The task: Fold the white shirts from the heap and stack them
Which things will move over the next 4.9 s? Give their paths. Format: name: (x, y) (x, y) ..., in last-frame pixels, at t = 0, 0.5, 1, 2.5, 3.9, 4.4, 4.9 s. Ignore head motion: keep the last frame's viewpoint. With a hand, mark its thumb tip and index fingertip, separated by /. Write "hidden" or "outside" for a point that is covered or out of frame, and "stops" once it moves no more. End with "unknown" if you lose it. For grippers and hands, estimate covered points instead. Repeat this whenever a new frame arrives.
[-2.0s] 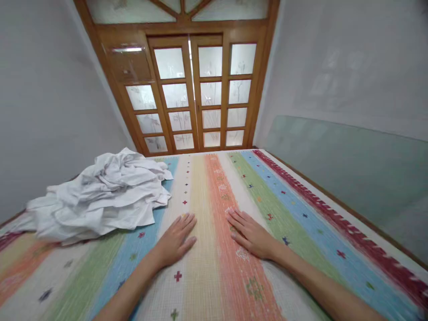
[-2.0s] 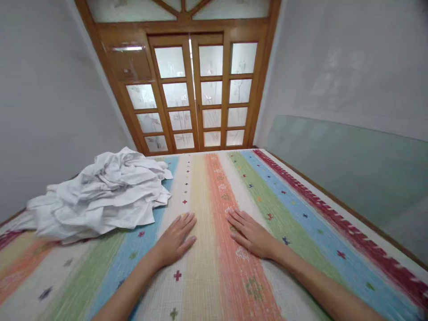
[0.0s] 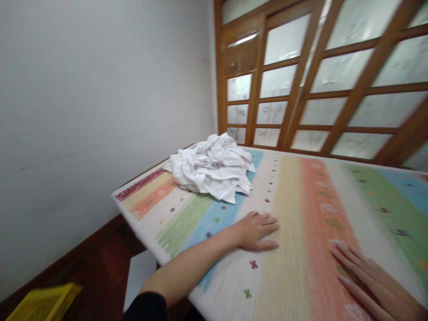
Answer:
white long-sleeved shirt: (215, 155) (215, 155) (215, 155) (215, 155) (216, 152) (243, 155) (296, 207)
left hand: (280, 249)/(283, 229) (276, 243)/(285, 226) (277, 243)/(284, 225) (278, 244)/(283, 226) (214, 149)/(212, 148) (290, 115)/(290, 121) (392, 258)/(398, 255)
right hand: (350, 288)/(335, 257) (350, 276)/(338, 245) (348, 275)/(336, 245) (347, 275)/(335, 246) (346, 274)/(334, 245) (362, 266)/(348, 237) (411, 255)/(388, 226)

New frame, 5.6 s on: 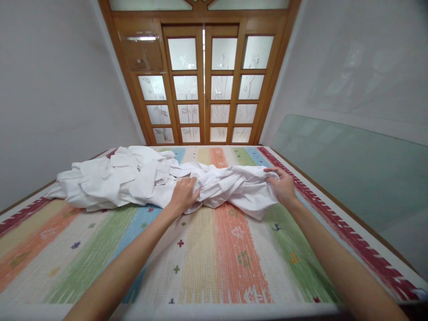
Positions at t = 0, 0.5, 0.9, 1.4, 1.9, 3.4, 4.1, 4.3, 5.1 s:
white long-sleeved shirt: (224, 185) (220, 188) (217, 191) (215, 183) (214, 187) (218, 192) (216, 188) (216, 176) (217, 215)
left hand: (198, 189)/(198, 181) (192, 179)/(198, 175) (197, 172)/(205, 166) (173, 162)/(182, 159) (179, 163)/(182, 161) (198, 197)/(198, 181) (176, 176)/(172, 177) (162, 148)/(161, 145) (189, 175)/(186, 170)
right hand: (266, 177)/(263, 170) (252, 180)/(251, 177) (217, 175)/(216, 173) (247, 160)/(242, 161) (233, 174)/(231, 171) (238, 183)/(229, 185) (247, 169)/(245, 171) (255, 144)/(256, 150) unknown

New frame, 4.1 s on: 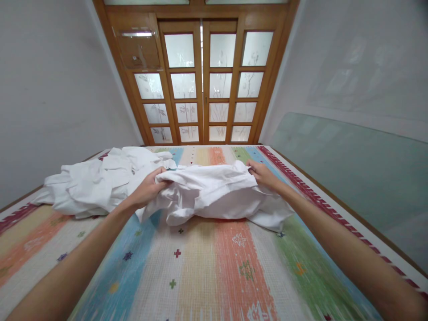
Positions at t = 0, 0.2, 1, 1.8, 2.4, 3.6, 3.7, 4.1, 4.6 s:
white long-sleeved shirt: (215, 193) (216, 182) (217, 219) (218, 221) (220, 225) (213, 225) (212, 224) (214, 221) (215, 219)
left hand: (172, 181)/(167, 182) (154, 151)/(153, 147) (186, 178)/(183, 172) (202, 181)/(197, 182) (209, 178)/(208, 175) (215, 169)/(217, 174) (213, 166)/(216, 172) (218, 168)/(213, 167) (220, 175)/(221, 172)
right hand: (249, 171)/(246, 173) (258, 146)/(259, 151) unknown

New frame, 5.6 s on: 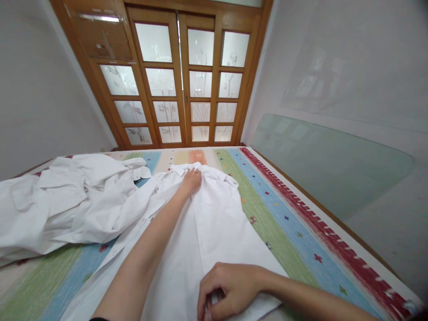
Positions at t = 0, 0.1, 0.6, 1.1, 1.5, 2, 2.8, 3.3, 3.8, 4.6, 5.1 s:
left hand: (199, 178)/(201, 176) (204, 179)/(204, 177) (211, 211)/(209, 197) (211, 211)/(209, 197) (210, 211)/(209, 197) (211, 211)/(203, 194) (207, 187)/(202, 178) (207, 181)/(201, 174) (207, 181)/(201, 174) (205, 182)/(203, 180) (219, 207)/(215, 197)
right hand: outside (210, 281)/(204, 281) (236, 186)/(238, 187) (247, 165)/(245, 166) (245, 167)/(249, 169) (258, 195)/(251, 178) (258, 194)/(258, 176) (295, 180)/(292, 178) (310, 188)/(303, 183) (298, 217)/(289, 203) (241, 213)/(241, 214)

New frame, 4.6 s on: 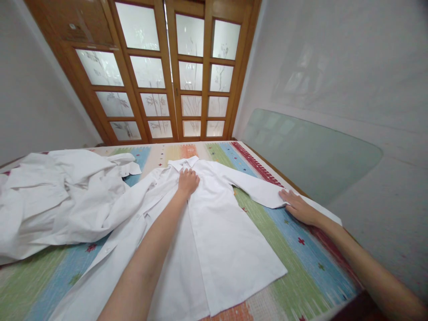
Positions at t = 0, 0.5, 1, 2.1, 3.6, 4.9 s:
white long-sleeved shirt: (195, 230) (192, 231) (194, 235) (190, 236) (193, 240) (190, 220)
left hand: (197, 176)/(195, 175) (212, 200)/(208, 191) (212, 203)/(208, 191) (214, 295)/(220, 289) outside/(230, 292) unknown
right hand: (285, 206)/(277, 194) (232, 205)/(232, 206) (259, 265)/(248, 233) (259, 296)/(249, 262) (250, 245)/(246, 246) (192, 162)/(191, 160)

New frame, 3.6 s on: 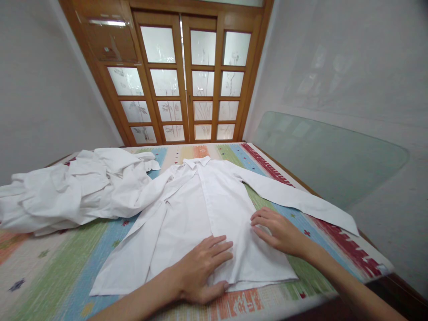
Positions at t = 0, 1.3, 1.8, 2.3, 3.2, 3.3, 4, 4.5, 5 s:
white long-sleeved shirt: (206, 221) (201, 212) (202, 213) (204, 215) (206, 219) (207, 220) (204, 217) (201, 219) (200, 220)
right hand: (255, 228)/(252, 230) (204, 160)/(203, 159) (205, 159)/(204, 158) (216, 163)/(214, 163) (243, 183)/(243, 182) (245, 181)/(245, 182) (241, 186)/(240, 184) (240, 185)/(239, 183) (221, 209)/(217, 196)

